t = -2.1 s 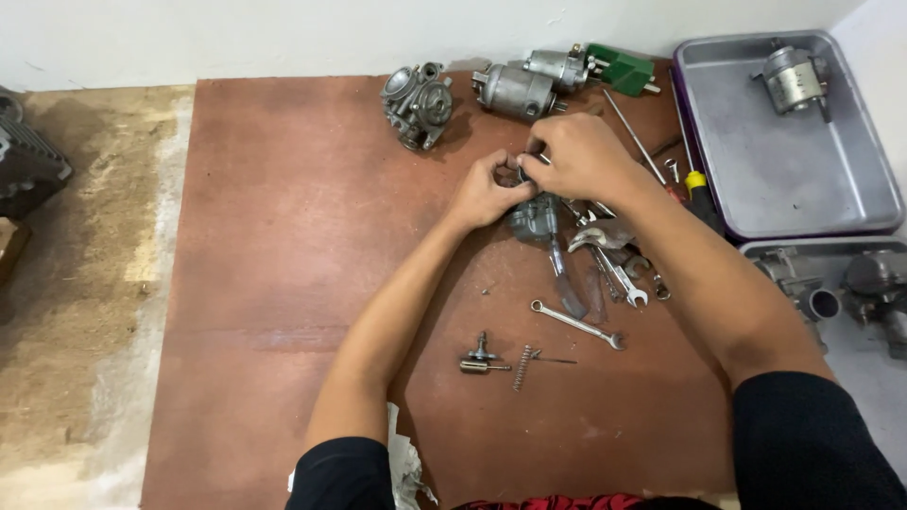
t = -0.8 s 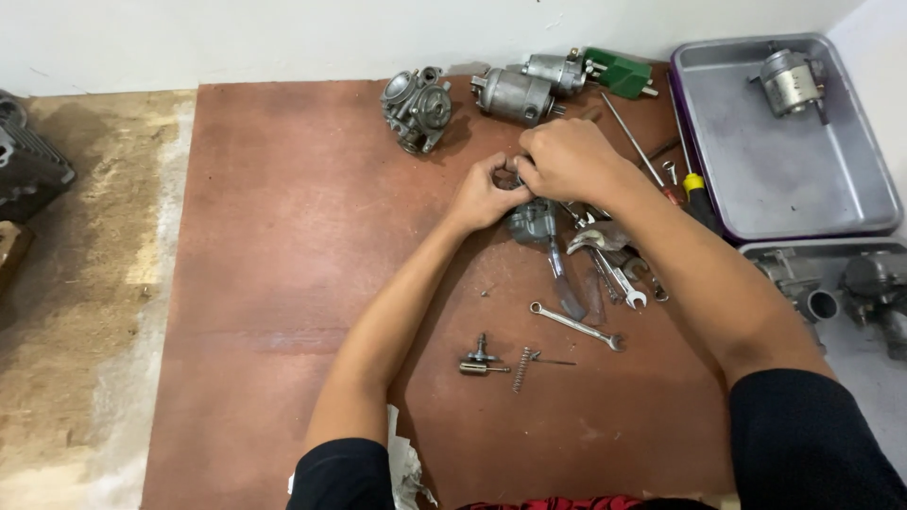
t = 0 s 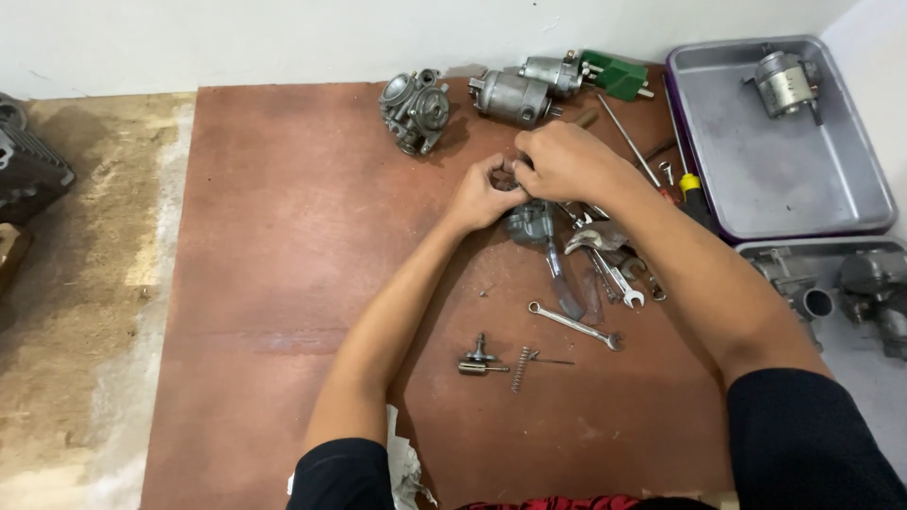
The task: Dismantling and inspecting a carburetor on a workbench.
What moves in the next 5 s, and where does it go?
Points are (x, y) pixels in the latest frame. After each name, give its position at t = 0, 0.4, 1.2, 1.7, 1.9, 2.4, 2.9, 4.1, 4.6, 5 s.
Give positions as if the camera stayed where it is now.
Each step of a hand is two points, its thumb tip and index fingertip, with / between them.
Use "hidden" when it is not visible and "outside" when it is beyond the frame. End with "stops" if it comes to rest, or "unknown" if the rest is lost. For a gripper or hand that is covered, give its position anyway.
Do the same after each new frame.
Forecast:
dark gray carburetor: (530, 214) (531, 215) (531, 215) (530, 216) (531, 217) (530, 217) (520, 185) (529, 210) stops
small screw: (483, 293) (483, 293) (483, 293) (483, 293) (483, 293) (483, 293) (483, 293) (558, 180) (551, 184) (549, 184)
left hand: (535, 193)/(521, 175) (535, 194)/(523, 177) (532, 193)/(520, 177) (534, 192)/(521, 176) (534, 194)/(520, 177) (533, 193)/(520, 179) (531, 190)/(517, 170) (535, 186)/(520, 177) (508, 161)/(511, 187) (510, 158)/(515, 185)
right hand: (520, 169)/(535, 164) (521, 171)/(533, 164) (521, 166)/(538, 164) (522, 168)/(538, 165) (521, 169)/(535, 164) (520, 167)/(539, 167) (508, 227)/(506, 214) (570, 188)/(568, 178) (558, 191)/(558, 182) (555, 189)/(553, 180)

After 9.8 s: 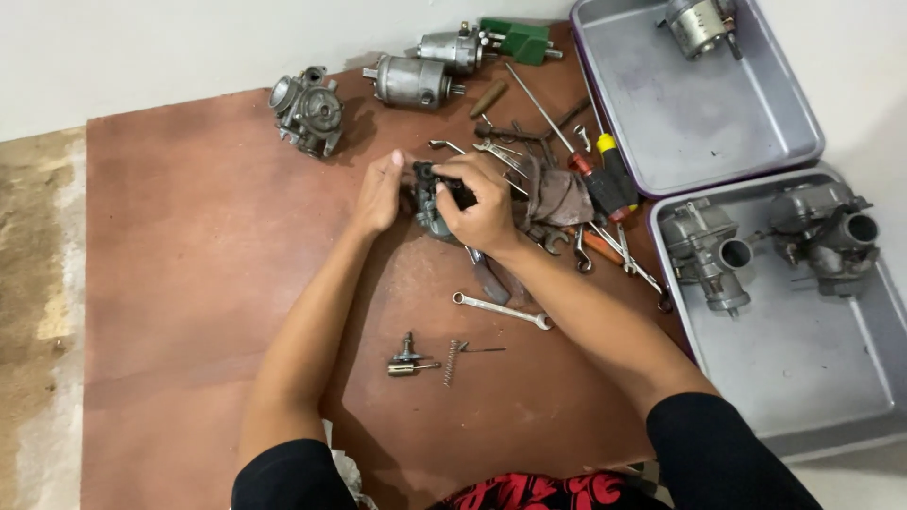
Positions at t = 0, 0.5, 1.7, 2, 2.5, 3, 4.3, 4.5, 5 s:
dark gray carburetor: (431, 204) (432, 203) (463, 201) (464, 201) stops
dark brown-handled screwdriver: hidden hidden hidden hidden hidden hidden (552, 181) (551, 163) (529, 96)
dirty brownish rag: (553, 195) (553, 195) (553, 195) (553, 195) (553, 195) (553, 195) (536, 190) (543, 185) (501, 178)
left hand: (397, 151)/(424, 173) (396, 150)/(422, 172) (441, 218)/(427, 181) (440, 212)/(427, 182) (440, 206)/(430, 179) (440, 206)/(430, 181) (440, 206)/(429, 180) (442, 207)/(426, 190) (441, 210)/(427, 192)
right hand: (438, 183)/(434, 174) (439, 179)/(438, 174) (458, 183)/(455, 174) (459, 177)/(457, 172) (454, 182)/(459, 173) (457, 180)/(462, 174) (549, 204)/(556, 172) (566, 177)/(551, 144) (561, 73)/(558, 34)

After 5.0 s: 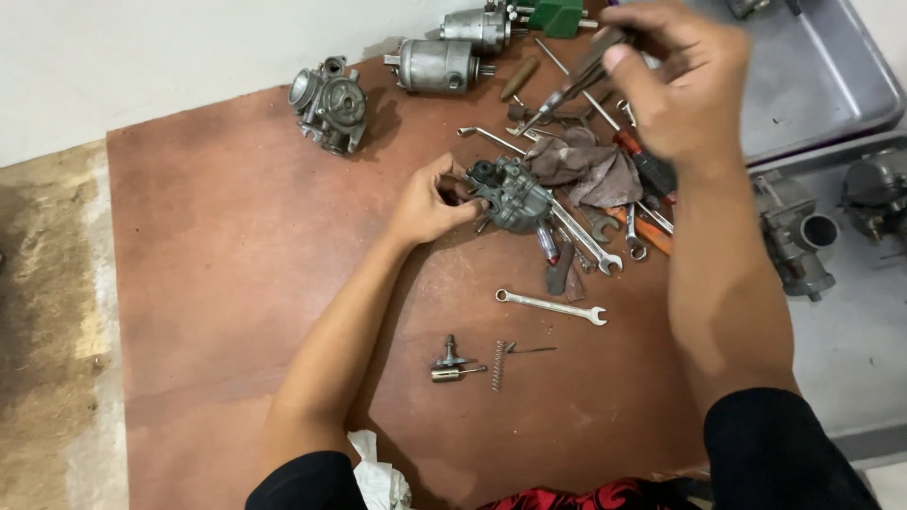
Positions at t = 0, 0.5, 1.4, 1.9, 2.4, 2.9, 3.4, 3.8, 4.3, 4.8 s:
dark brown-handled screwdriver: (578, 82) (511, 118) (502, 108) (490, 93) (479, 100) (474, 100) (473, 100) (468, 103) stops
left hand: (480, 208)/(465, 191) (480, 209)/(465, 193) (481, 201)/(459, 186) (476, 210)/(468, 142) (491, 204)/(480, 174) stops
right hand: (614, 53)/(611, 11) (532, 104)/(520, 74) (519, 93)/(509, 55) (494, 60)/(483, 32) (482, 63)/(463, 38) (476, 70)/(457, 46) (474, 71)/(455, 47) (460, 79)/(449, 45) (452, 92)/(452, 27) (453, 98)/(444, 45)

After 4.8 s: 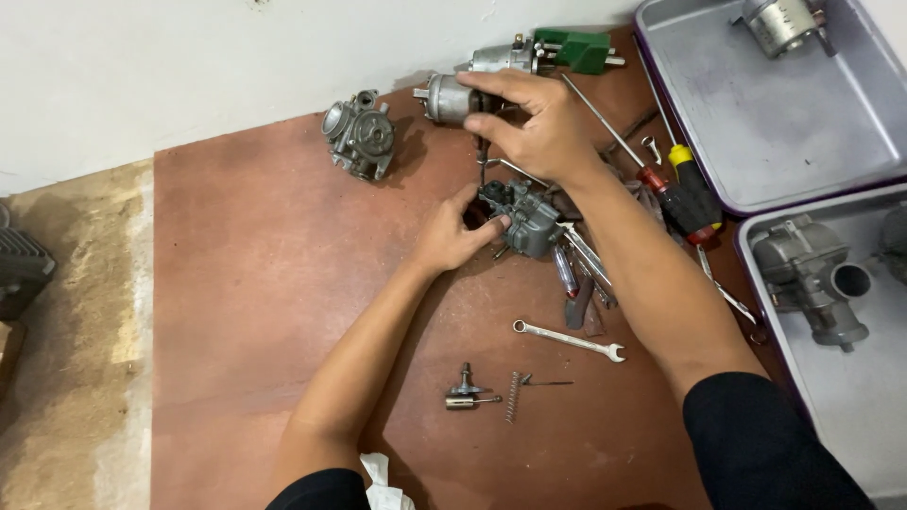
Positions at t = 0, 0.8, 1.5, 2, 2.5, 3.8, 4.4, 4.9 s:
dark gray carburetor: (522, 218) (522, 218) (523, 217) (519, 216) (518, 217) (518, 215) (531, 203) (530, 205)
dark brown-handled screwdriver: (483, 133) (486, 133) (486, 132) (480, 134) (480, 134) (480, 134) (496, 121) (517, 117)
right hand: (469, 124)/(461, 76) (473, 122)/(461, 77) (482, 120)/(459, 79) (474, 133)/(453, 88) (472, 129)/(459, 79) (477, 128)/(459, 90) (489, 110)/(477, 61) (508, 106)/(502, 60)

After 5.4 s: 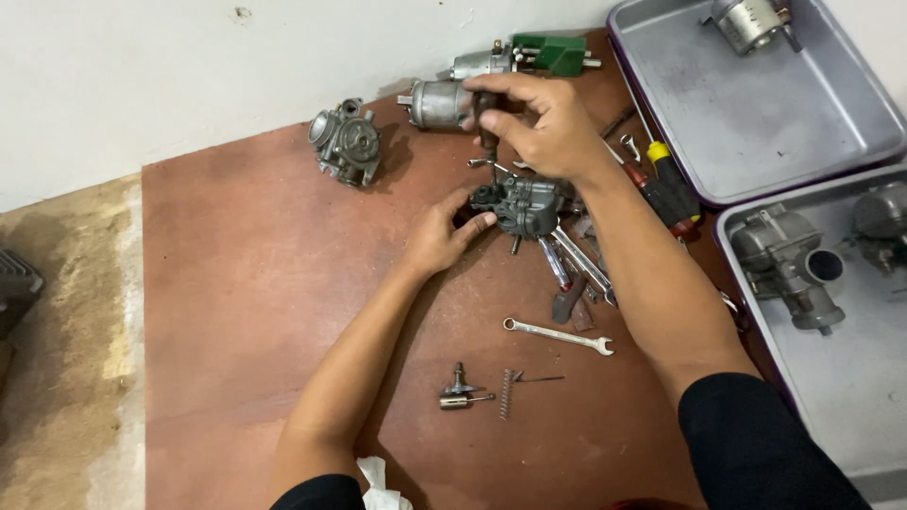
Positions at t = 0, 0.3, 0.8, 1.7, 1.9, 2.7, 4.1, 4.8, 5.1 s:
right hand: (486, 121)/(465, 83) (472, 126)/(456, 72) (473, 121)/(452, 81) (462, 119)/(462, 77) (464, 124)/(456, 69) (457, 125)/(454, 70) (459, 131)/(453, 89) (475, 124)/(455, 86) (465, 140)/(449, 97)

